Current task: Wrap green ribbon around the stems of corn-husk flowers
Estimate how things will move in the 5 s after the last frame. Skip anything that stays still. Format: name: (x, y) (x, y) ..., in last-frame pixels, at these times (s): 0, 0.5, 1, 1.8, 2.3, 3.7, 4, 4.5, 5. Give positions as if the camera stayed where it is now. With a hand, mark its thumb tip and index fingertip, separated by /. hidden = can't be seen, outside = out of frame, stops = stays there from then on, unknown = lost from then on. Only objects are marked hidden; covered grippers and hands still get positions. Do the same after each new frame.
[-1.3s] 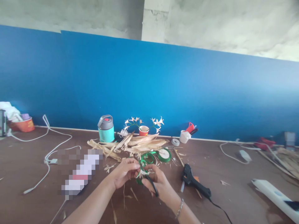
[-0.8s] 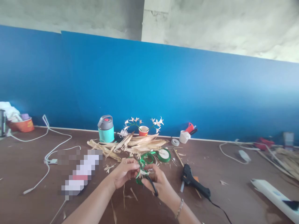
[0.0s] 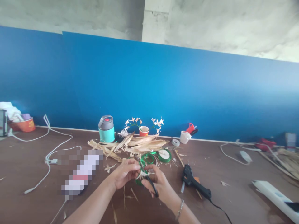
black-handled scissors: (149, 180) (150, 180) (150, 180) (152, 174) (148, 180) (147, 191) stops
corn-husk flower: (143, 174) (144, 175) (143, 175) (138, 168) (138, 167) (146, 182) (146, 182) (141, 171) (140, 171)
green ribbon length: (140, 180) (140, 181) (140, 181) (138, 195) stops
left hand: (140, 168)/(137, 169) (142, 169)/(138, 170) (142, 170)/(139, 171) (139, 164)/(137, 162) (139, 164)/(139, 164) (149, 178)/(146, 180) (150, 179)/(147, 182) (142, 171)/(142, 174) (138, 171)/(141, 173)
right hand: (141, 182)/(146, 173) (142, 180)/(146, 172) (141, 181)/(146, 172) (152, 177)/(154, 173) (151, 189)/(150, 173) (148, 170)/(152, 178) (148, 169)/(152, 178) (142, 181)/(137, 178) (144, 178)/(141, 182)

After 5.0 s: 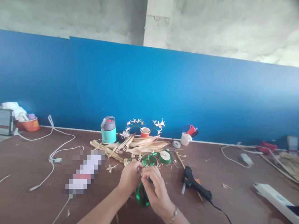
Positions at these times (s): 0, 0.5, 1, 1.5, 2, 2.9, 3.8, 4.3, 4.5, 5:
corn-husk flower: (142, 171) (140, 168) (147, 171) (147, 159) (144, 162) (150, 163) (150, 164) (150, 165) (150, 166) (152, 171)
left hand: (139, 172)/(142, 174) (137, 164)/(140, 166) (142, 166)/(145, 168) (149, 167)/(151, 171) (148, 165)/(151, 167) (149, 167)/(150, 172) (146, 166)/(149, 168) (146, 167)/(149, 168) (147, 167)/(150, 169) (150, 170)/(151, 175)
right hand: (145, 178)/(142, 182) (166, 163)/(165, 174) (151, 167)/(151, 171) (156, 164)/(155, 171) (151, 167)/(149, 161) (160, 163)/(157, 171) (156, 165)/(153, 168) (159, 164)/(155, 166) (155, 168)/(155, 170) (155, 167)/(156, 168)

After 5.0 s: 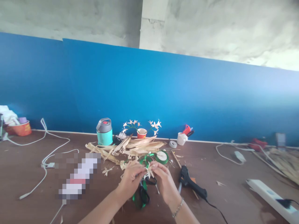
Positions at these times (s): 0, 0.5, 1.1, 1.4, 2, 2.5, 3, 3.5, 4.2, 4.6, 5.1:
black-handled scissors: (145, 186) (145, 186) (145, 186) (145, 186) (145, 186) (145, 186) (142, 182) (146, 186) (148, 181) stops
corn-husk flower: (149, 172) (151, 174) (147, 165) (149, 167) (150, 166) (149, 167) (129, 169) (129, 178) (129, 178) (131, 174) (128, 166)
green ribbon length: (135, 197) (135, 197) (135, 197) (135, 197) (135, 197) (135, 197) (135, 197) (146, 191) (145, 190) (144, 189) (143, 189)
left hand: (147, 171)/(148, 176) (148, 174)/(149, 182) (147, 170)/(148, 179) (148, 171)/(149, 182) (148, 172)/(147, 178) (145, 172)/(145, 178) (125, 154)/(128, 157) (125, 157)/(124, 159) (131, 161)/(131, 162) (133, 177)/(136, 172) (131, 158)/(132, 154)
right hand: (152, 168)/(152, 169) (153, 167)/(155, 171) (152, 167)/(150, 168) (148, 171)/(148, 175) (148, 169)/(151, 174) (147, 168)/(150, 172) (145, 187)/(143, 179) (160, 193)/(149, 183) (162, 187)/(150, 174) (161, 187)/(151, 172) (159, 185)/(150, 174)

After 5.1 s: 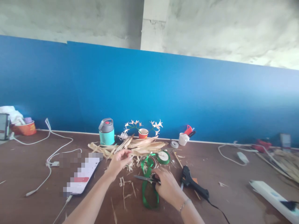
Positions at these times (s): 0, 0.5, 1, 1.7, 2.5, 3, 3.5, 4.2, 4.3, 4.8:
corn-husk flower: (130, 166) (143, 164) (144, 164) (129, 154) (135, 156) (136, 157) (137, 159) (142, 164) stops
left hand: (133, 158)/(133, 154) (145, 166)/(144, 158) (149, 169)/(147, 169) (135, 154)/(135, 157) (140, 160)/(141, 161) (139, 160)/(141, 159) (137, 159)/(140, 159) (141, 163)/(143, 163) stops
right hand: (161, 185)/(152, 174) (148, 170)/(148, 175) (150, 172)/(149, 175) (157, 163)/(159, 170) (156, 192)/(153, 188) (159, 189)/(157, 188) (164, 187)/(159, 186) (143, 175)/(144, 177) stops

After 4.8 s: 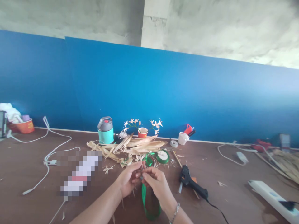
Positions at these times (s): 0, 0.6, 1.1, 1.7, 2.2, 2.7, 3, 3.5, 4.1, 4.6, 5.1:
corn-husk flower: (141, 162) (142, 161) (142, 160) (143, 161) (142, 160) (148, 162) (148, 160) (134, 154) (138, 155) (138, 157) (139, 161)
black hot glue gun: (190, 181) (190, 181) (190, 181) (190, 181) (190, 181) (190, 181) (190, 181) (190, 181) (188, 179) (174, 164) (154, 170)
left hand: (142, 163)/(144, 163) (145, 165)/(146, 167) (144, 163)/(147, 165) (147, 166)/(147, 170) (144, 162)/(146, 167) (147, 167)/(147, 173) (146, 165)/(146, 170) (136, 154)/(137, 158) (140, 158)/(142, 160) (140, 160)/(142, 163) (142, 162)/(140, 169)
right hand: (142, 173)/(142, 175) (145, 170)/(144, 175) (146, 170)/(145, 175) (144, 170)/(145, 174) (146, 168)/(144, 171) (148, 167)/(146, 168) (149, 167)/(148, 167) (156, 165)/(154, 166) (195, 189)/(192, 178) (172, 165)/(171, 164) (154, 172)/(154, 174)

